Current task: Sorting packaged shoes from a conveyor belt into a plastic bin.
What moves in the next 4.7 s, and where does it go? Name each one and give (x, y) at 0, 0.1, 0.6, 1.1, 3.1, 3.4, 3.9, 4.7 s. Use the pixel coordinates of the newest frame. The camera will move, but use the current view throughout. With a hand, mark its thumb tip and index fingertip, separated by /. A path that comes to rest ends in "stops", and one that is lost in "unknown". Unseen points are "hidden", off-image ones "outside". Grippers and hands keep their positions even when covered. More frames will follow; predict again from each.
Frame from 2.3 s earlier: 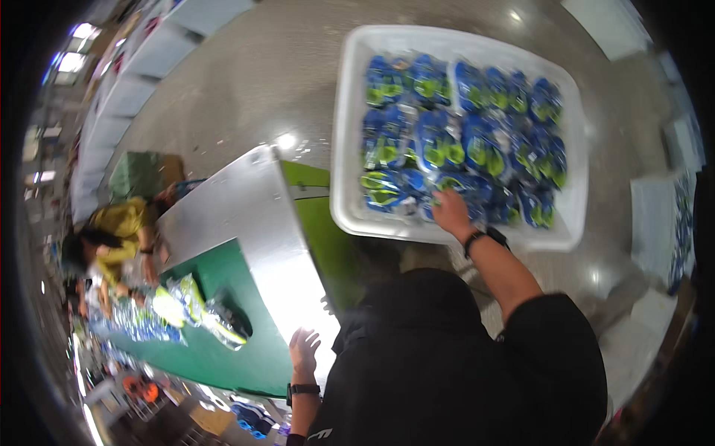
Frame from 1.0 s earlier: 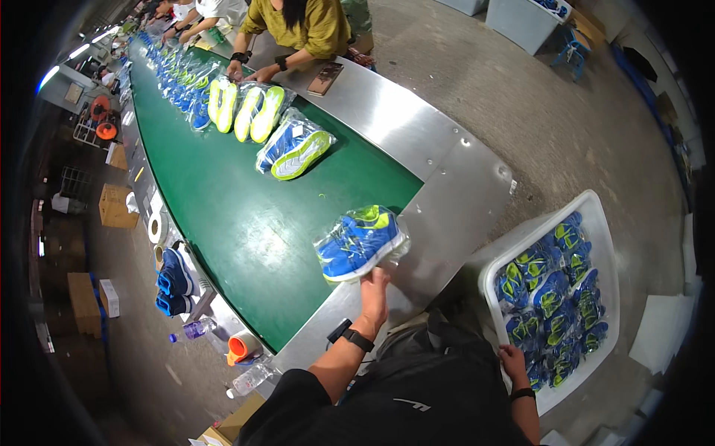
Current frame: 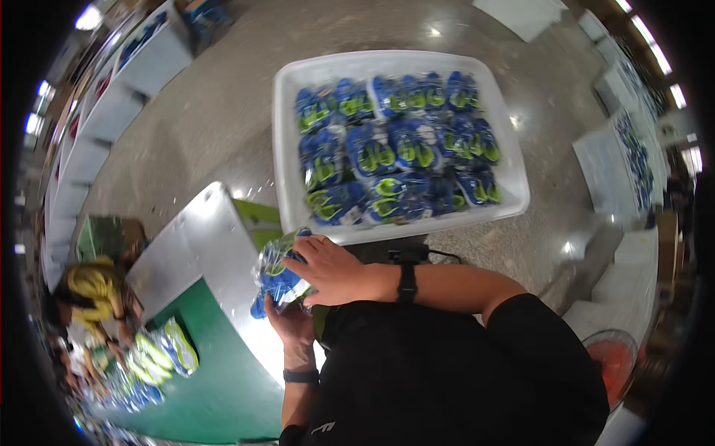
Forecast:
bagged pair of blue and lime shoes: (280, 273) (311, 260) (458, 183) (493, 184) (489, 188) stops
bagged pair of blue and lime shoes: (179, 346) (179, 346) (179, 346) (179, 346) (191, 328) (211, 336) (225, 334) (307, 271)
left hand: (265, 295)/(289, 278) (288, 276)/(307, 263) (405, 233)/(402, 230) (355, 284)/(355, 284) (206, 326)/(194, 334) (228, 323)/(224, 328) (226, 359)/(225, 340) (271, 281)/(292, 263)
right hand: (310, 300)/(290, 262) (336, 284)/(315, 240) (463, 214)/(457, 181) (486, 205)/(485, 193) (440, 246)/(440, 236) (438, 249)/(437, 238) (422, 243)/(420, 235) (337, 263)/(325, 254)

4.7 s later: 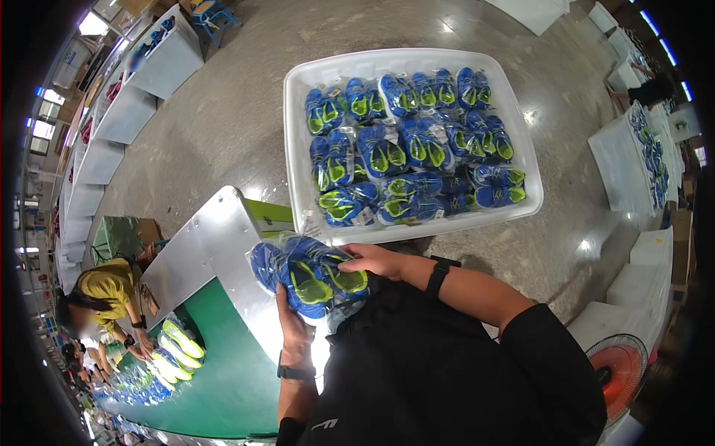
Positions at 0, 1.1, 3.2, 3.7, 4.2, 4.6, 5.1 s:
bagged pair of blue and lime shoes: (313, 277) (464, 175) (449, 186) (446, 184) (444, 179) (448, 179) (444, 182)
left hand: (276, 286)/(297, 269) (327, 292)/(331, 291) (312, 307)/(314, 308) (312, 307)/(311, 305) (307, 321)/(310, 319) (314, 326)/(310, 320) (317, 320)/(318, 320)
right hand: (340, 268)/(330, 259) (448, 200)/(454, 189) (447, 198)/(452, 213) (442, 193)/(440, 204) (440, 190)/(431, 202) (438, 192)/(439, 199) (443, 197)/(437, 200)

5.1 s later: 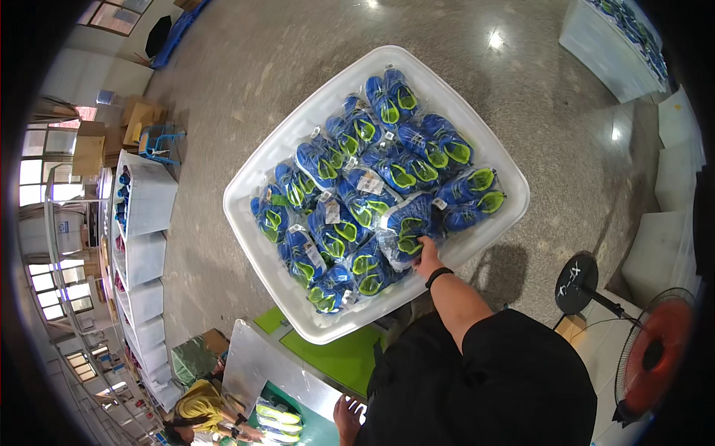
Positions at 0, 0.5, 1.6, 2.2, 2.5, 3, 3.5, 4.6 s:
bagged pair of blue and lime shoes: (409, 229) (414, 229) (430, 222) (434, 223) (440, 222) (430, 233) stops
bagged pair of blue and lime shoes: (275, 432) (275, 432) (275, 432) (275, 432) (275, 432) (275, 432) (275, 432) (282, 419)
left hand: (341, 398)/(345, 394) (347, 402)/(352, 398) (343, 401)/(347, 396) (345, 414)/(348, 411) (349, 406)/(350, 401) (355, 401)/(358, 396) (312, 414)/(315, 413) (291, 416)/(289, 426)
right hand: (420, 235)/(417, 239) (424, 239)/(422, 244) (418, 250)/(412, 231) (455, 219)/(443, 196) (451, 214)/(445, 189) (432, 294)/(426, 286) (378, 294)/(384, 294) (331, 339)/(332, 332)

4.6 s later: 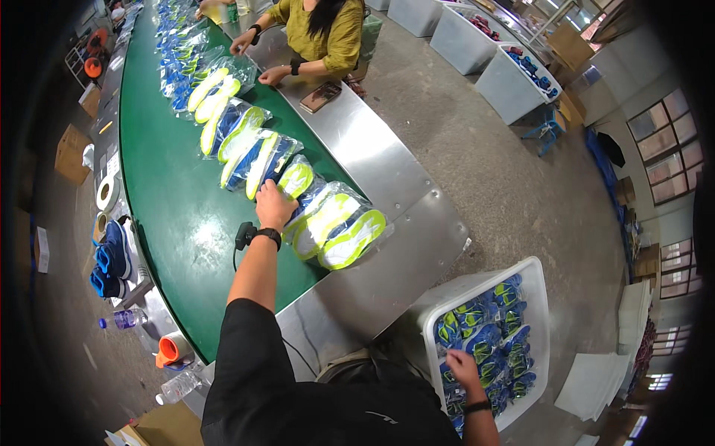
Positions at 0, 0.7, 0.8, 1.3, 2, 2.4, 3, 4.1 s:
bagged pair of blue and lime shoes: (337, 229) (332, 238) (335, 236) (367, 278) (382, 312) (433, 329) (499, 360) (524, 288)
bagged pair of blue and lime shoes: (295, 186) (291, 313) (293, 309) (288, 304) (316, 298) (371, 313) (454, 342) (502, 299)
left hand: (293, 202)/(273, 188) (258, 341)/(247, 331) (278, 340)/(253, 322) (289, 338)/(269, 319) (305, 318)/(288, 304) (358, 315)/(358, 313) (455, 347)/(449, 339) (403, 348)/(392, 345)
right hand: (449, 357)/(447, 354) (339, 217)/(363, 192) (334, 222)/(363, 200) (389, 266)/(393, 251) (405, 326)/(408, 309) (454, 344)/(447, 338) (514, 374)/(511, 368) (492, 324)/(496, 318)

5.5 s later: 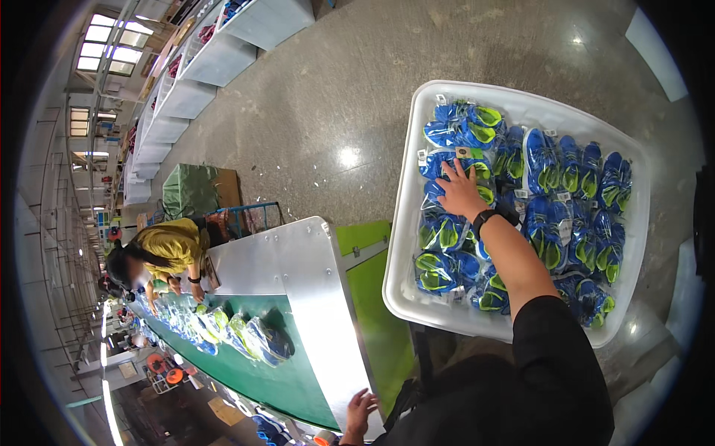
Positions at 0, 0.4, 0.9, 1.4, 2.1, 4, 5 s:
bagged pair of blue and lime shoes: (267, 340) (267, 340) (278, 334) (291, 336) (329, 357) (328, 331) (498, 268)
bagged pair of blue and lime shoes: (239, 334) (239, 334) (239, 334) (239, 334) (239, 334) (321, 361) (425, 322)
left hand: (369, 396)/(368, 390) (339, 377)/(336, 372) (279, 347)/(274, 349) (300, 350)/(293, 356) (322, 368)/(322, 357) (316, 380)/(315, 370) (411, 360)/(392, 339)
right hand: (443, 199)/(440, 181) (491, 272)/(492, 258) (502, 312)/(506, 299) (484, 329)/(486, 315) (354, 341)/(360, 329) (336, 334)/(340, 332) (531, 272)/(524, 260)

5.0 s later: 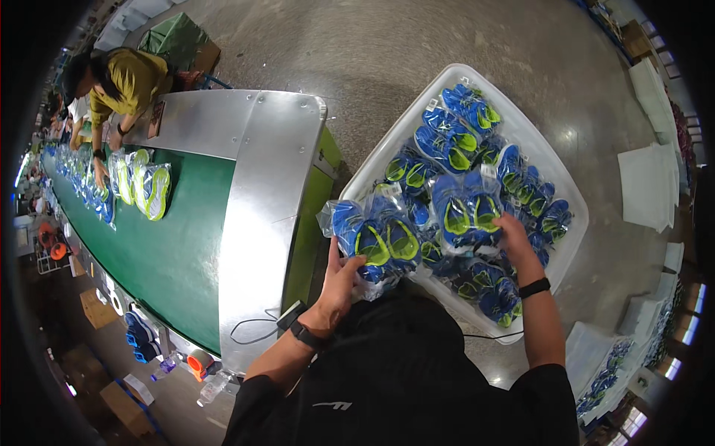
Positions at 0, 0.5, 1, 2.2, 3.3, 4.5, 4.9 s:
bagged pair of blue and lime shoes: (467, 209) (423, 171) stops
bagged pair of blue and lime shoes: (374, 236) (401, 210) (395, 207) stops
left hand: (363, 260)/(339, 239) (366, 271)/(351, 258) (304, 304)/(299, 299) (318, 331)/(313, 327) (294, 318)/(289, 315) (292, 286)/(289, 282) (216, 233)/(208, 231)
right hand: (497, 221)/(490, 213) (447, 184)/(455, 174) (398, 212)/(430, 206) (473, 175)/(477, 170) (472, 135)/(485, 132) (479, 198)/(485, 194) (482, 246)/(487, 239)

